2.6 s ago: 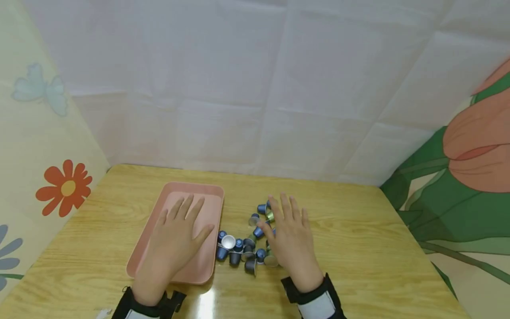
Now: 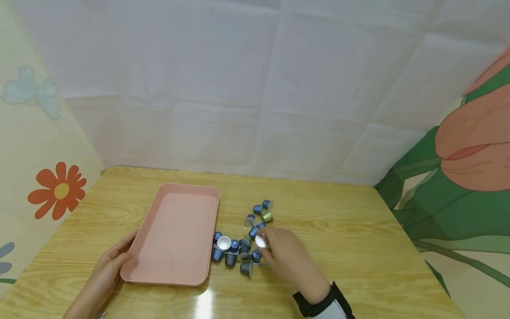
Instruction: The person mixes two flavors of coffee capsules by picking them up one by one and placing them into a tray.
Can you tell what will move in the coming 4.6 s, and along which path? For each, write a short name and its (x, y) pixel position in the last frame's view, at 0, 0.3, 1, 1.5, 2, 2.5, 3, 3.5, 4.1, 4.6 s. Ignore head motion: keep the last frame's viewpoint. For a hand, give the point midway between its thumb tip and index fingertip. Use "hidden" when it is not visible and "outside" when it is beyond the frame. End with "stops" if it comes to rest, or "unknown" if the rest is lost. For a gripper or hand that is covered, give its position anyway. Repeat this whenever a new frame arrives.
green coffee capsule: (261, 241) (235, 249) (197, 260) (189, 269) (191, 269) (195, 274) (199, 269) stops
right hand: (269, 242) (242, 248) (207, 259) (198, 270) (200, 271) (201, 269) (217, 265) (249, 257) (276, 249) (288, 250)

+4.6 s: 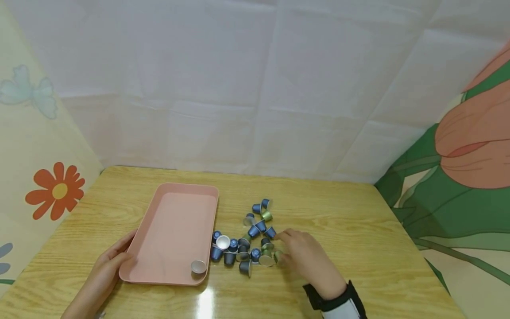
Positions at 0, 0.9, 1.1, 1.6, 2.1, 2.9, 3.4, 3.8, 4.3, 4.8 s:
green coffee capsule: (280, 256) (278, 256) (279, 256) (280, 255) (283, 250) (253, 243) (221, 253) (198, 261) (185, 267) (183, 269)
right hand: (287, 249) (286, 261) (287, 261) (291, 257) (291, 252) (263, 246) (233, 251) (209, 263) (195, 269) (192, 269)

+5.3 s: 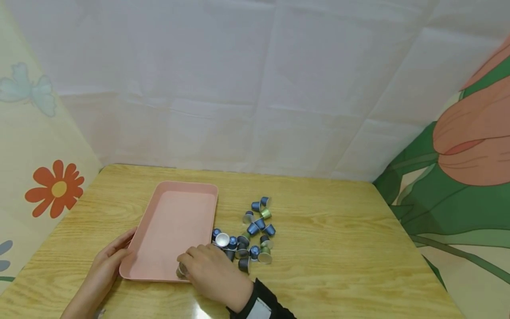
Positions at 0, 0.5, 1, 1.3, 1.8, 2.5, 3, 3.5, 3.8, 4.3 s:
green coffee capsule: (182, 270) (165, 272) stops
green coffee capsule: (265, 255) (265, 255) (265, 255) (264, 255) (264, 255) (264, 256) (264, 256) (264, 251) (253, 243) (206, 253)
right hand: (193, 267) (194, 267) (211, 266) (231, 256) (259, 250) (272, 255) (274, 254) (276, 246) (264, 240) (214, 250)

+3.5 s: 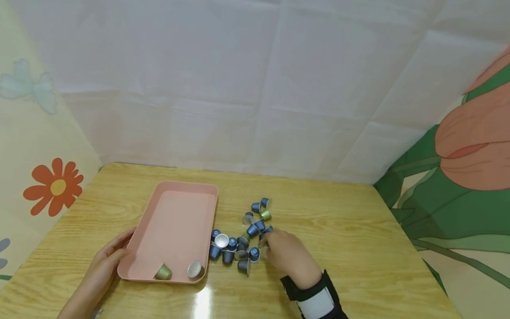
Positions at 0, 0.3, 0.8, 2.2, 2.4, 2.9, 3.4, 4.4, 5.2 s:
green coffee capsule: (264, 253) (253, 245) (206, 255) (176, 275) stops
right hand: (276, 248) (264, 241) (213, 251) (187, 272) (188, 267) (225, 242) (259, 226) (278, 230) (278, 233)

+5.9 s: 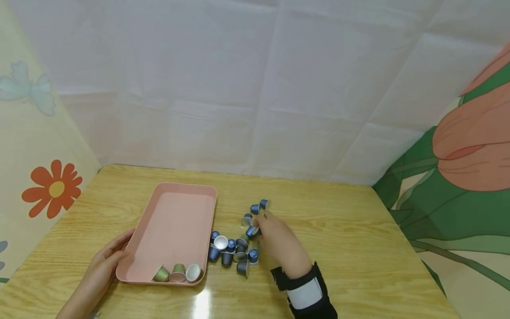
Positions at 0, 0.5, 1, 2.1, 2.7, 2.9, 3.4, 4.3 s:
blue coffee capsule: (257, 231) (205, 256) hidden (183, 267) stops
dark gray coffee capsule: (264, 242) (264, 242) (264, 242) (264, 242) (264, 242) (264, 242) (264, 243) (231, 243)
right hand: (267, 232) (215, 253) (193, 275) (218, 252) (265, 241) (271, 242) (273, 242) (238, 241)

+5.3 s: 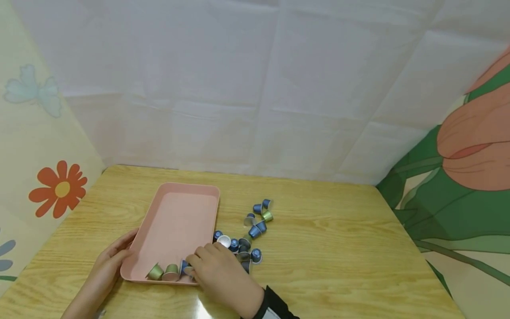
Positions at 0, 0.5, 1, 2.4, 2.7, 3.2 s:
dark gray coffee capsule: (189, 270) (181, 277) (182, 278) (186, 273) stops
right hand: (198, 268) (192, 273) (191, 273) (237, 222) (254, 209) (273, 196)

